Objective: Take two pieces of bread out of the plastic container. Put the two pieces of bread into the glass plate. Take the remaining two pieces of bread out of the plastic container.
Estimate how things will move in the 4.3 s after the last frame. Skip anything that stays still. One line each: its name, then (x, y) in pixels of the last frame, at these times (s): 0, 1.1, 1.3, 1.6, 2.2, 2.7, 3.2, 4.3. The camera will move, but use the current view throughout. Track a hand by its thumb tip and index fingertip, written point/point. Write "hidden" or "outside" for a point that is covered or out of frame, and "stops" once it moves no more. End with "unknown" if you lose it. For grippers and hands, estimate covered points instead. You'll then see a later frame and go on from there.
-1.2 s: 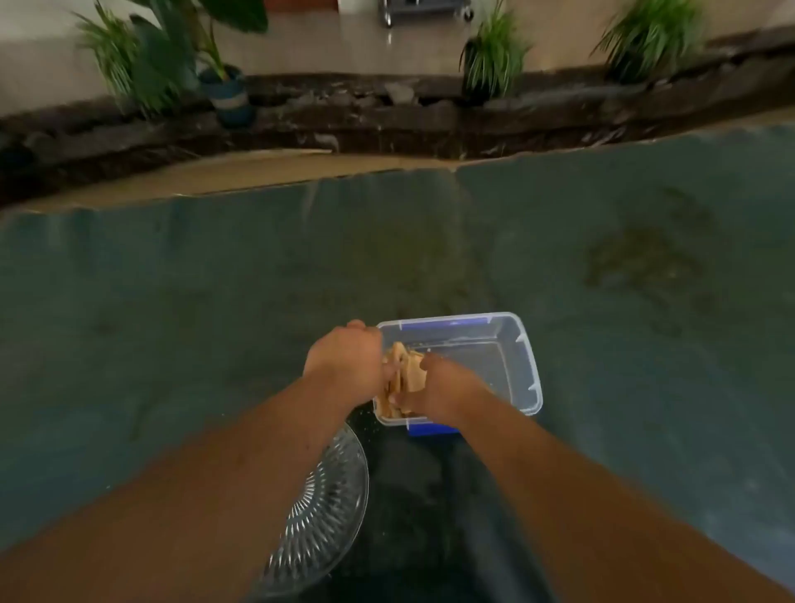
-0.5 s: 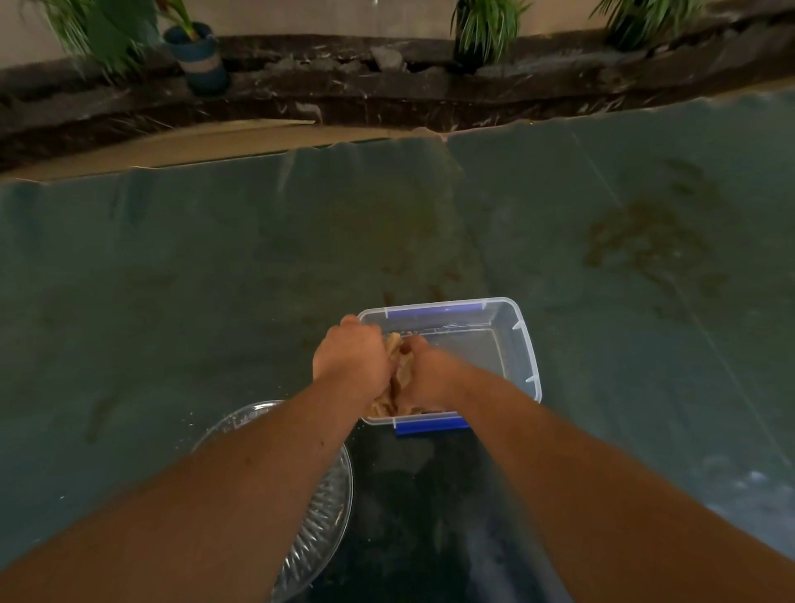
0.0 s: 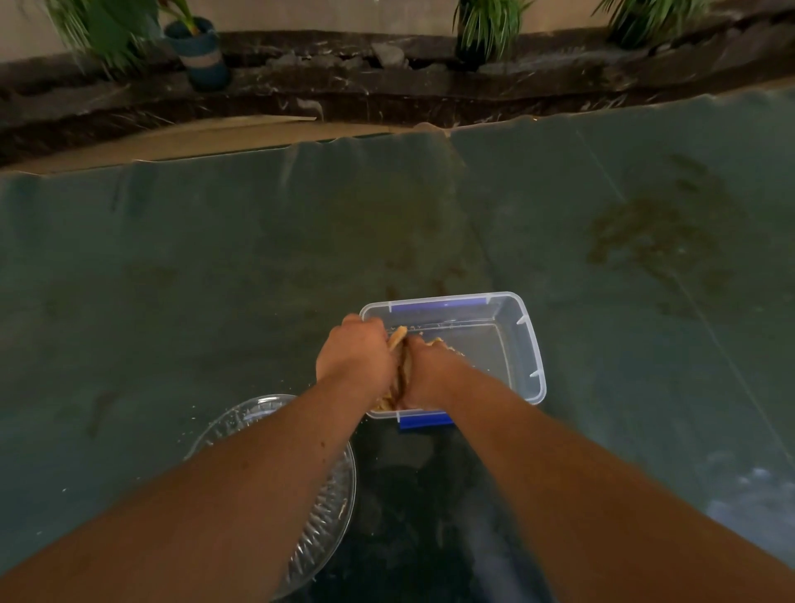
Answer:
slice of bread: (396, 354) (308, 336) (229, 384) (220, 467) (227, 463) stops
slice of bread: (411, 364) (352, 324) (296, 373) (294, 441) (307, 437) stops
slice of bread: hidden (335, 377) (335, 377) (335, 377) (335, 377) (335, 377) (362, 378) (314, 370)
slice of bread: hidden (378, 381) (378, 381) (378, 381) (378, 381) (381, 381) (384, 380) (379, 359)
left hand: (395, 342)/(381, 335) (295, 320)/(282, 313) (209, 375)/(202, 364) (184, 463)/(175, 440) (215, 514)/(243, 469) (264, 422)/(256, 421) (374, 334)/(348, 329) (315, 345)/(306, 329)
right hand: (381, 398)/(397, 345) (336, 303)/(350, 297) (277, 357)/(288, 351) (295, 445)/(310, 412) (294, 492)/(270, 451) (304, 392)/(315, 381) (345, 366)/(373, 335) (389, 336)/(382, 322)

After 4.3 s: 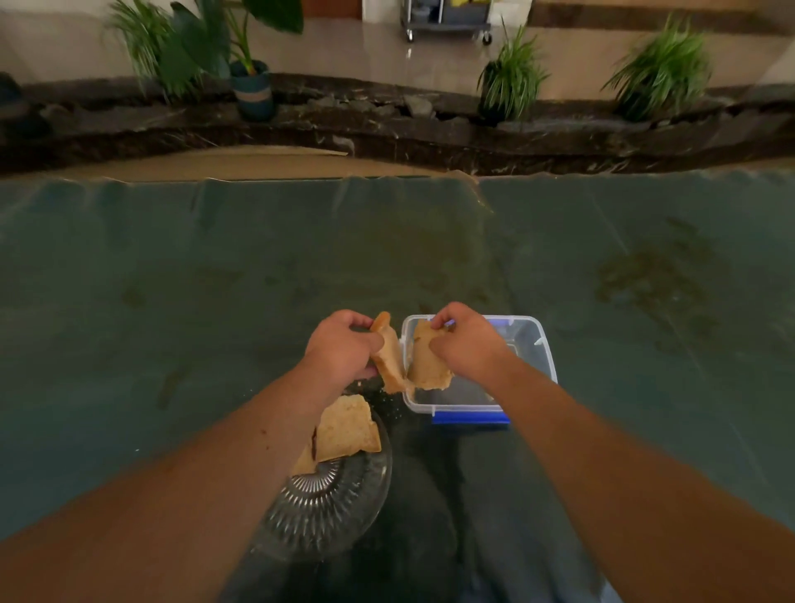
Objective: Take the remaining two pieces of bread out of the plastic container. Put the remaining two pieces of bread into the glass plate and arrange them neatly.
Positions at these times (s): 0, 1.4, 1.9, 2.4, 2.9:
slice of bread: (303, 458) (303, 458) (303, 458) (278, 429) (283, 419)
slice of bread: (347, 428) (347, 428) (347, 428) (343, 423) (345, 409)
slice of bread: (389, 354) (261, 488) (259, 506) (263, 519) (271, 510)
slice of bread: (429, 357) (335, 471) (342, 481) (338, 503) (340, 502)
left hand: (379, 340)/(374, 326) (287, 461)/(283, 439) (287, 476)/(290, 459) (297, 481)/(292, 448) (304, 479)/(297, 444)
right hand: (436, 340)/(432, 327) (338, 452)/(335, 423) (342, 453)/(328, 442) (332, 466)/(332, 441) (327, 456)/(327, 420)

